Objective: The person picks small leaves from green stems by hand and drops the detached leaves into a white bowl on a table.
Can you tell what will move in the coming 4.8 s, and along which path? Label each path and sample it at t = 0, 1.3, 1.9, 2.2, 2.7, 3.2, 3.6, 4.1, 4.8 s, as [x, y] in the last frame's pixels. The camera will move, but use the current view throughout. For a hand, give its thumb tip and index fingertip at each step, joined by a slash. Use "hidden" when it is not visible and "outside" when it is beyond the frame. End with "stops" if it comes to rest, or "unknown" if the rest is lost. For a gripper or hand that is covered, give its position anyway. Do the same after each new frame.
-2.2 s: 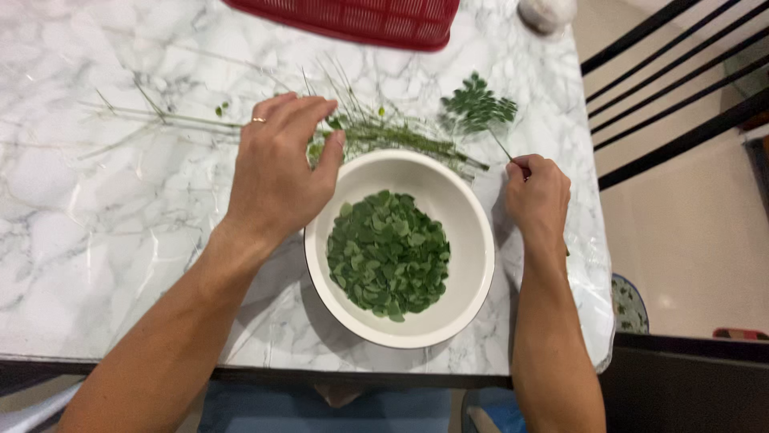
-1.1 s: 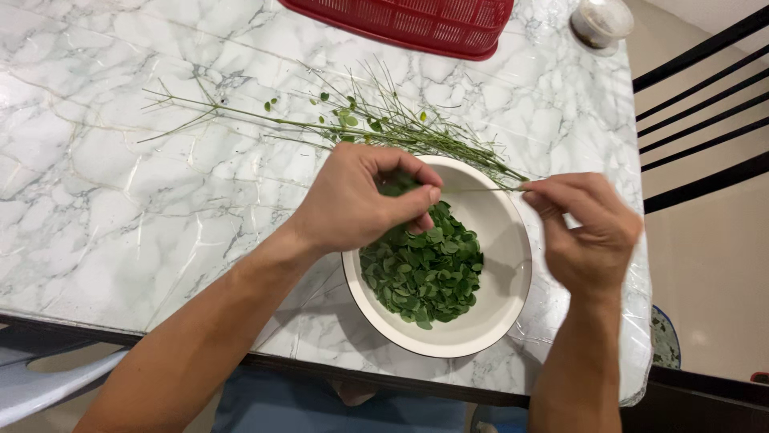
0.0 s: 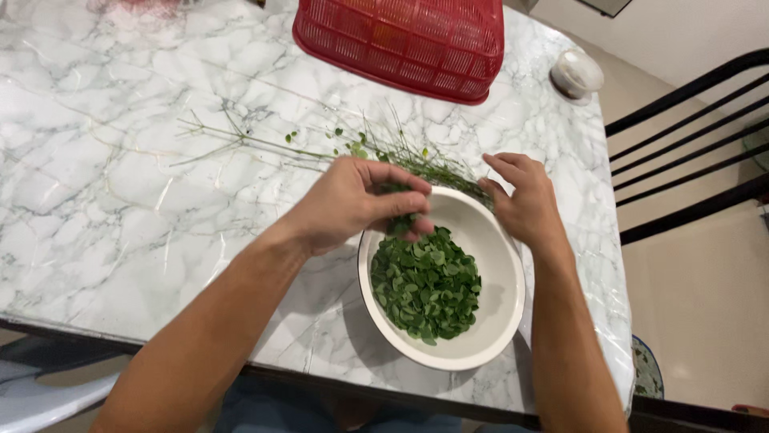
small leafy green sprig: [401, 210] [446, 229] [446, 229] [448, 232] [429, 218] [429, 220] [433, 230] [446, 232] [441, 237]
left hand: [418, 198]/[430, 194] [433, 235]/[441, 222] [435, 241]/[442, 228] [432, 232]/[443, 223] [419, 220]/[425, 216] [419, 224]/[424, 219] [422, 228]/[426, 226] [426, 243]/[429, 230] [431, 246]/[436, 240]
right hand: [486, 178]/[486, 160] [452, 245]/[447, 216] [453, 241]/[450, 221] [448, 248]/[447, 223] [479, 241]/[478, 224] [435, 247]/[451, 204] [447, 238]/[443, 226] [463, 231]/[461, 224] [453, 246]/[452, 236]

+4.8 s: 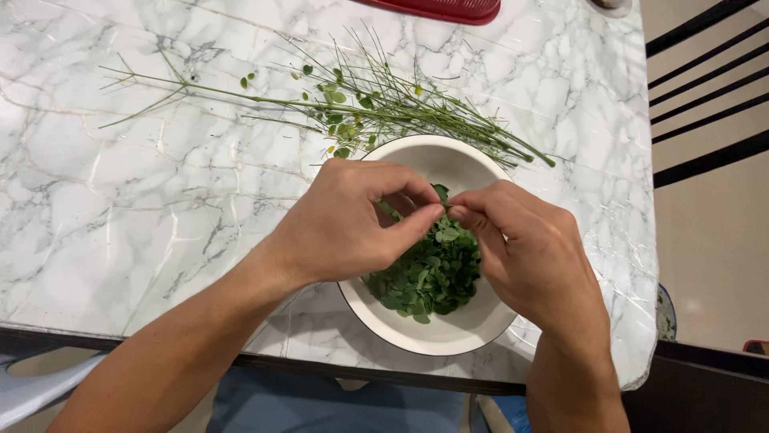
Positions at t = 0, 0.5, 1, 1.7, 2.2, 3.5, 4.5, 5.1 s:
left hand: [431, 214]/[437, 206] [432, 217]/[442, 206] [426, 220]/[417, 207] [428, 204]/[415, 198] [434, 212]/[428, 205] [408, 210]/[403, 202] [406, 234]/[411, 220] [415, 239]/[416, 231]
right hand: [458, 212]/[457, 199] [451, 218]/[452, 207] [445, 222]/[450, 218] [470, 204]/[466, 199] [459, 207]/[457, 202] [463, 214]/[462, 208] [456, 239]/[457, 231] [459, 238]/[457, 233]

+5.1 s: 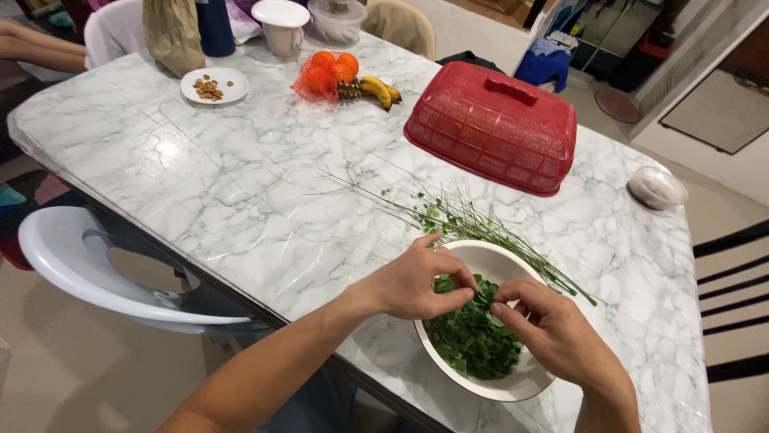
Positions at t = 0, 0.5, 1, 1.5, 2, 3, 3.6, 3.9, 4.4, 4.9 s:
left hand: [466, 299]/[468, 297] [472, 292]/[473, 287] [446, 291]/[445, 287] [459, 303]/[458, 298] [458, 301]/[457, 300] [453, 301]/[459, 296] [447, 333]/[439, 336] [453, 331]/[447, 328] stops
right hand: [499, 310]/[499, 310] [504, 309]/[501, 305] [484, 325]/[482, 299] [488, 317]/[485, 305] [484, 310]/[484, 300] [461, 360]/[451, 344] [475, 337]/[482, 327] [466, 341]/[472, 326] [467, 344]/[474, 321] [472, 337]/[479, 332]

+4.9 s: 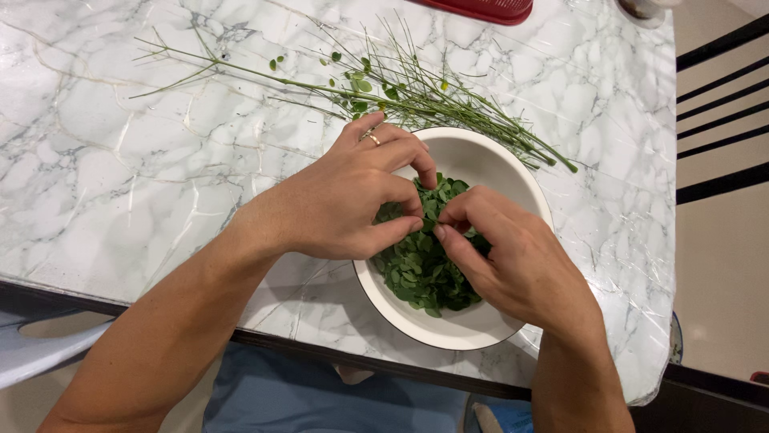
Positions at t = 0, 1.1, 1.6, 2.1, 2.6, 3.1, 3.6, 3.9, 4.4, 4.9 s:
left hand: [411, 228]/[401, 228] [409, 227]/[395, 224] [413, 227]/[418, 213] [412, 212]/[419, 199] [418, 219]/[429, 201] [429, 223]/[424, 217] [414, 206]/[409, 202] [417, 215]/[414, 210] [405, 264]/[406, 244] [389, 232]/[383, 233]
right hand: [441, 234]/[450, 225] [462, 209]/[467, 200] [557, 132]/[565, 120] [456, 243]/[457, 219] [459, 232]/[459, 216] [442, 236]/[443, 208] [439, 244]/[447, 212] [441, 223]/[450, 210] [548, 146]/[549, 136] [444, 254]/[434, 225]

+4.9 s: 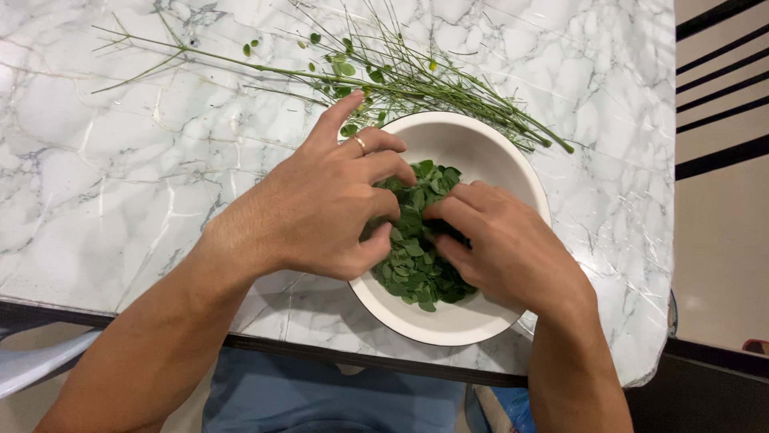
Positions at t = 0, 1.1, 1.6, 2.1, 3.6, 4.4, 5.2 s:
left hand: [381, 225]/[375, 225] [372, 225]/[363, 232] [368, 224]/[368, 230] [374, 223]/[368, 228] [438, 237]/[446, 218] [439, 239]/[458, 193] [435, 205]/[438, 205]
right hand: [440, 244]/[430, 214] [437, 266]/[449, 216] [477, 207]/[468, 190] [453, 257]/[461, 252] [459, 227]/[458, 223] [474, 228]/[471, 222] [453, 217]/[468, 190]

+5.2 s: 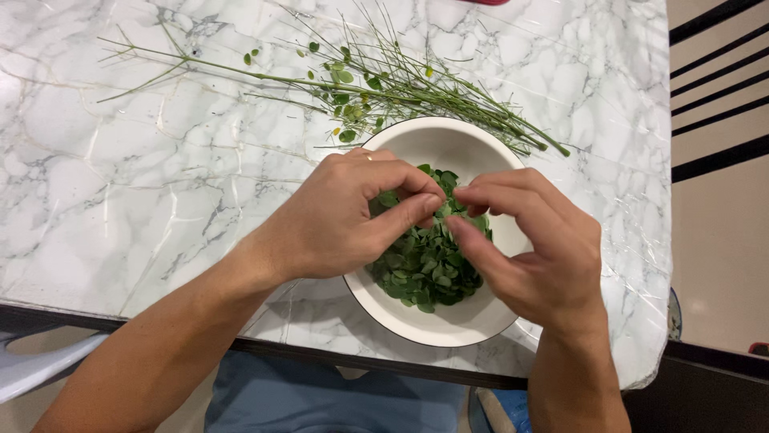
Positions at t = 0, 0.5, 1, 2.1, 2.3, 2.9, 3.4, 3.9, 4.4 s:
left hand: [435, 206]/[438, 206] [434, 195]/[444, 192] [421, 196]/[424, 193] [405, 216]/[406, 206] [406, 228]/[402, 222] [423, 222]/[420, 205] [422, 197]/[421, 200] [414, 185]/[416, 189] [411, 181]/[419, 178]
right hand: [453, 218]/[467, 191] [460, 188]/[471, 183] [557, 124]/[557, 128] [432, 217]/[434, 205] [436, 213]/[438, 205] [443, 216]/[443, 213] [442, 222]/[445, 205] [457, 199]/[456, 187] [430, 241]/[425, 224]

